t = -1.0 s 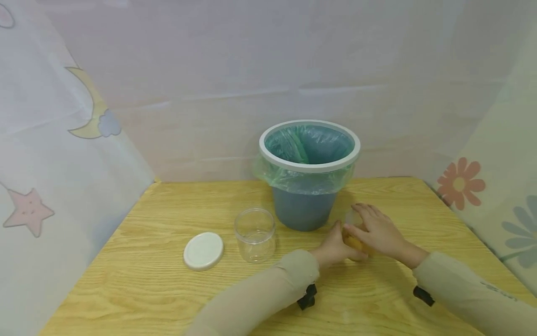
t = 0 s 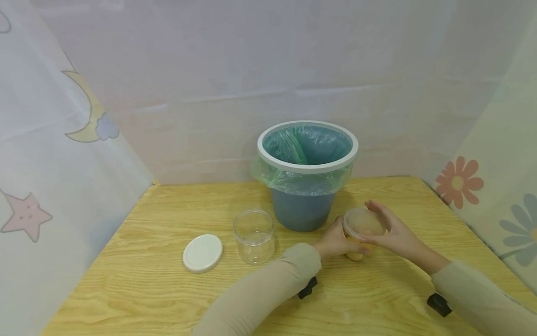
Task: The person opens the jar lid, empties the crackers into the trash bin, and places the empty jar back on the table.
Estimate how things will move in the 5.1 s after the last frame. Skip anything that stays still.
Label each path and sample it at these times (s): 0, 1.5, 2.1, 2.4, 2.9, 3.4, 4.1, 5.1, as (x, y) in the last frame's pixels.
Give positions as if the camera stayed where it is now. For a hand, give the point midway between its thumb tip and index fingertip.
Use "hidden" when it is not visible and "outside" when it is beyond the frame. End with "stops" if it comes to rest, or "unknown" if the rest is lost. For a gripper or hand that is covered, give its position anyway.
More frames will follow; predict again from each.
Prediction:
right hand: (374, 219) (384, 227) (379, 226) (375, 225) (374, 225) (387, 225) (381, 229) (383, 225)

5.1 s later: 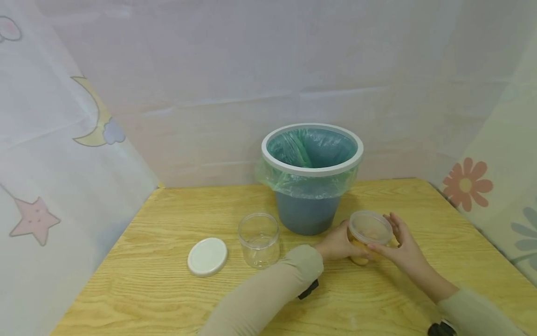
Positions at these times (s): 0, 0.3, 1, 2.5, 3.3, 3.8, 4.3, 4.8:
translucent round jar lid: (371, 228) (371, 227) (370, 226) (382, 220) (404, 220) (411, 220) (414, 220) (409, 224)
right hand: (390, 228) (394, 233) (386, 229) (394, 219) (417, 221) (425, 220) (427, 220) (422, 223)

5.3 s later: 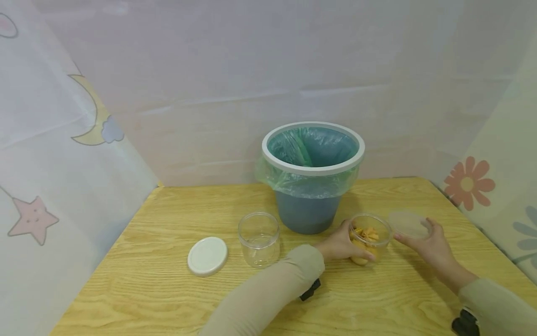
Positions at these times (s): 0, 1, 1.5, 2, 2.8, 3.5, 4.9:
clear plastic jar: (368, 239) (367, 239) (367, 241) (363, 242) (357, 244) (353, 249) (322, 241)
translucent round jar lid: (409, 225) (407, 234) (402, 237) stops
yellow crackers: (365, 243) (364, 242) (364, 244) (361, 247) (356, 250) (352, 255) (321, 247)
left hand: (375, 236) (375, 236) (374, 239) (370, 241) (362, 244) (357, 249) (326, 239)
right hand: (422, 225) (417, 232) (416, 240) (429, 219) (413, 176) (395, 160) (361, 145)

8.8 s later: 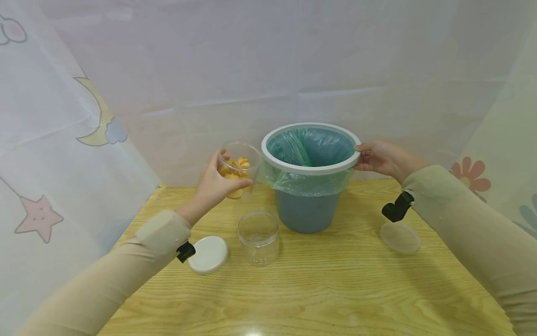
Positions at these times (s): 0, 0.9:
clear plastic jar: (238, 169) (240, 144)
yellow crackers: (236, 174) (234, 154)
left hand: (244, 162) (246, 139)

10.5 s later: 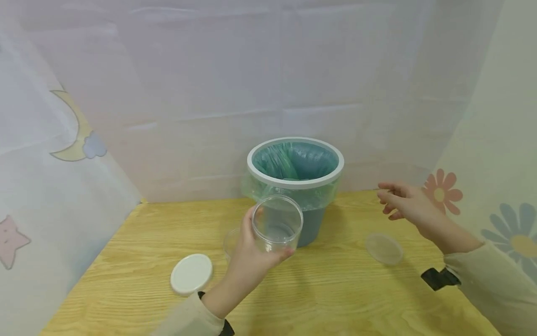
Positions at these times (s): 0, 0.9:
clear plastic jar: (277, 225) (301, 247)
left hand: (283, 227) (306, 247)
right hand: (386, 188) (380, 200)

